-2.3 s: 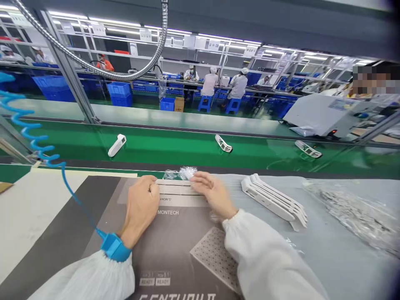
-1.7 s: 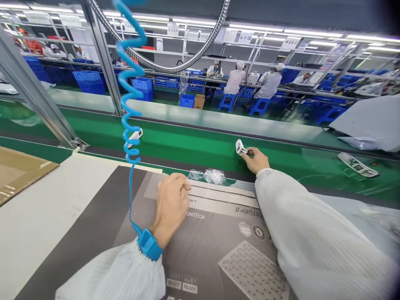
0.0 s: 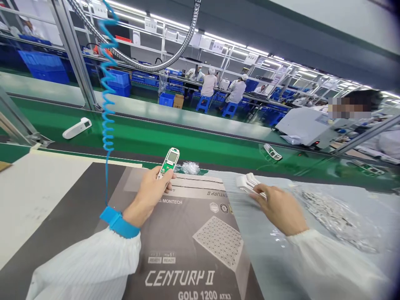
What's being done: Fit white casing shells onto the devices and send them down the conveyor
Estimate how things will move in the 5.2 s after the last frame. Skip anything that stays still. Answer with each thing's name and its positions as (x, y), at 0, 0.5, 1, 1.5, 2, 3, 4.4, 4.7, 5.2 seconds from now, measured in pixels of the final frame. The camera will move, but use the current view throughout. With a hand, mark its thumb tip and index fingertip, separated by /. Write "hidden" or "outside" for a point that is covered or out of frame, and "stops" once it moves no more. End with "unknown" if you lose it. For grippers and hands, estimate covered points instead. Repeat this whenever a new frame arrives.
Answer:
white handheld device with green circuit board: (169, 164) (176, 169) (190, 160) (199, 174) (212, 172) (199, 173) (83, 119) stops
white handheld device with green circuit board: (273, 152) (273, 152) (273, 152) (273, 152) (273, 152) (273, 152) (273, 152) (220, 142) (191, 149)
white casing shell: (251, 187) (192, 173) (190, 196) (187, 199) (197, 185) (185, 184) hidden hidden hidden
left hand: (174, 169)/(172, 175) (189, 176)/(183, 184) (177, 170)/(177, 163) (188, 186)/(185, 181) (193, 189)/(190, 177) (182, 187)/(177, 177) (154, 179)/(159, 177) (153, 179)/(159, 174) (167, 166)/(164, 160)
right hand: (250, 193)/(256, 198) (189, 181)/(190, 165) (195, 174)/(196, 173) (197, 175)/(196, 168) (213, 167)/(195, 169) (203, 168)/(193, 169) (193, 173)/(193, 170) (222, 149)/(221, 145) (207, 137)/(200, 138)

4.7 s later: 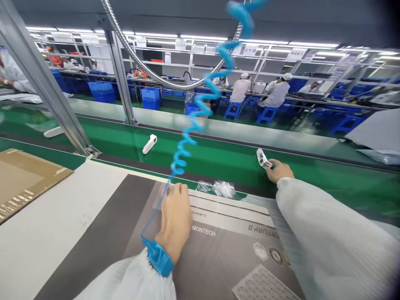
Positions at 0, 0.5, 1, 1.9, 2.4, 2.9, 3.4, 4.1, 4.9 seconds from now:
white handheld device with green circuit board: (264, 159) (230, 173) (231, 221) (217, 207) (237, 223) (213, 189) (265, 222) (286, 250) (265, 229)
white casing shell: hidden hidden hidden (330, 232) (236, 248) (217, 199) (228, 210) (255, 242) (231, 213)
left hand: (182, 199)/(188, 193) (198, 189)/(195, 180) (224, 217)/(226, 223) (201, 189)/(200, 200) (227, 211)/(215, 209) (182, 178)/(186, 189) (220, 211)/(221, 199) (258, 255)/(236, 229) (221, 218)/(220, 208)
right hand: (265, 167)/(264, 161) (249, 156)/(239, 156) (243, 200)/(240, 199) (333, 237)/(341, 247) (232, 223)/(218, 222) (234, 207)/(228, 194) (236, 208)/(230, 190) (265, 201)/(253, 220) (250, 200)/(243, 197)

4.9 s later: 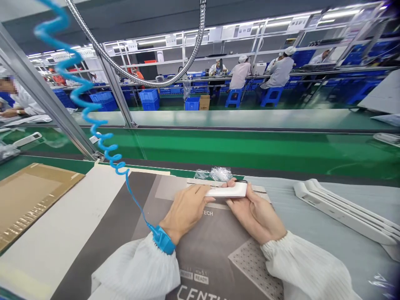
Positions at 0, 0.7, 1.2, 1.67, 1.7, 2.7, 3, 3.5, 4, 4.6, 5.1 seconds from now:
white handheld device with green circuit board: hidden (175, 142) (122, 140) stops
left hand: (216, 199)/(216, 191) (170, 147)/(164, 144) (197, 188)/(198, 182) stops
right hand: (245, 181)/(236, 178) (227, 185)/(226, 179) (223, 194)/(224, 182) (223, 194)/(224, 183) (223, 194)/(224, 183) (221, 195)/(223, 184) (221, 197)/(223, 184) (222, 195)/(222, 184) (222, 195)/(222, 184) (223, 198)/(222, 185) (221, 192)/(221, 185)

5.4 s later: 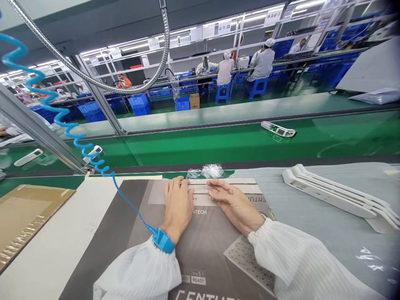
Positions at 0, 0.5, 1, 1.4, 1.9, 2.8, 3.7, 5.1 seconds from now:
white handheld device with green circuit board: (278, 130) (278, 130) (278, 130) (278, 130) (278, 130) (278, 130) (217, 134) (167, 171)
left hand: (190, 189)/(190, 182) (190, 189)/(190, 183) (190, 188)/(191, 183) (190, 189)/(191, 183) (183, 184)/(190, 182) (187, 187)/(190, 195) (186, 184)/(190, 187) (180, 172)/(185, 180)
right hand: (210, 191)/(211, 182) (211, 190)/(211, 182) (210, 190)/(210, 182) (210, 190)/(210, 182) (210, 191)/(211, 183) (211, 195)/(212, 185) (225, 142)/(225, 137) (215, 172)/(218, 178)

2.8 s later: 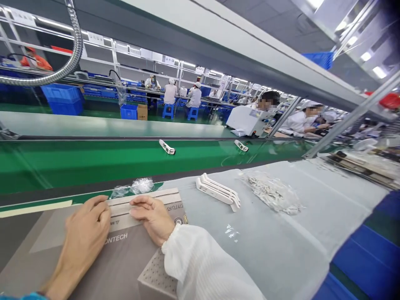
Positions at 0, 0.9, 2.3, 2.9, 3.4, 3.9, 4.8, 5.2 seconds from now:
white handheld device with green circuit board: (167, 148) (156, 149) (97, 188) (88, 197) (89, 196) (92, 194) (107, 191) (120, 197)
white casing shell: hidden hidden hidden hidden (208, 189) (212, 188) (139, 225) (144, 227)
left hand: (106, 211)/(110, 219) (106, 207)/(111, 209) (96, 193)/(104, 202) (93, 192)/(102, 197) (94, 192)/(101, 197) (93, 192)/(100, 197) (112, 198)/(111, 197) (125, 218)/(119, 206)
right hand: (129, 215)/(135, 202) (159, 156)/(160, 151) (144, 187)/(146, 192) (208, 197)/(209, 201) (208, 194)/(210, 197) (207, 186)/(209, 183) (138, 232)/(138, 213) (146, 215)/(147, 204)

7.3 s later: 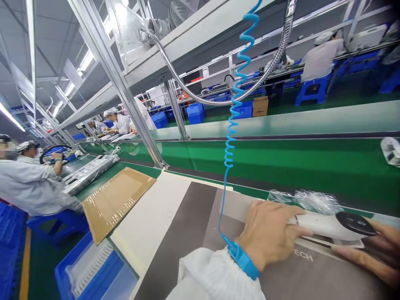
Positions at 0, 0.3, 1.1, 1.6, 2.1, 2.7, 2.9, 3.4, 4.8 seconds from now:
white handheld device with green circuit board: (331, 225) (318, 221) (354, 247) (316, 232) (225, 158) (206, 155) stops
white handheld device with green circuit board: (391, 152) (391, 152) (391, 152) (391, 152) (391, 152) outside hidden hidden (303, 201)
white casing shell: (328, 242) (324, 238) (389, 265) (337, 244) hidden hidden hidden hidden hidden
left hand: (317, 232)/(309, 216) (311, 232)/(311, 217) (388, 275)/(345, 251) (379, 259)/(355, 224) (234, 163)/(231, 158) unknown
right hand: (340, 241)/(337, 213) (344, 241)/(344, 216) outside (375, 223)/(337, 220) (366, 222)/(337, 220) (387, 218)/(347, 219) outside/(364, 219) (355, 229)/(351, 215) outside

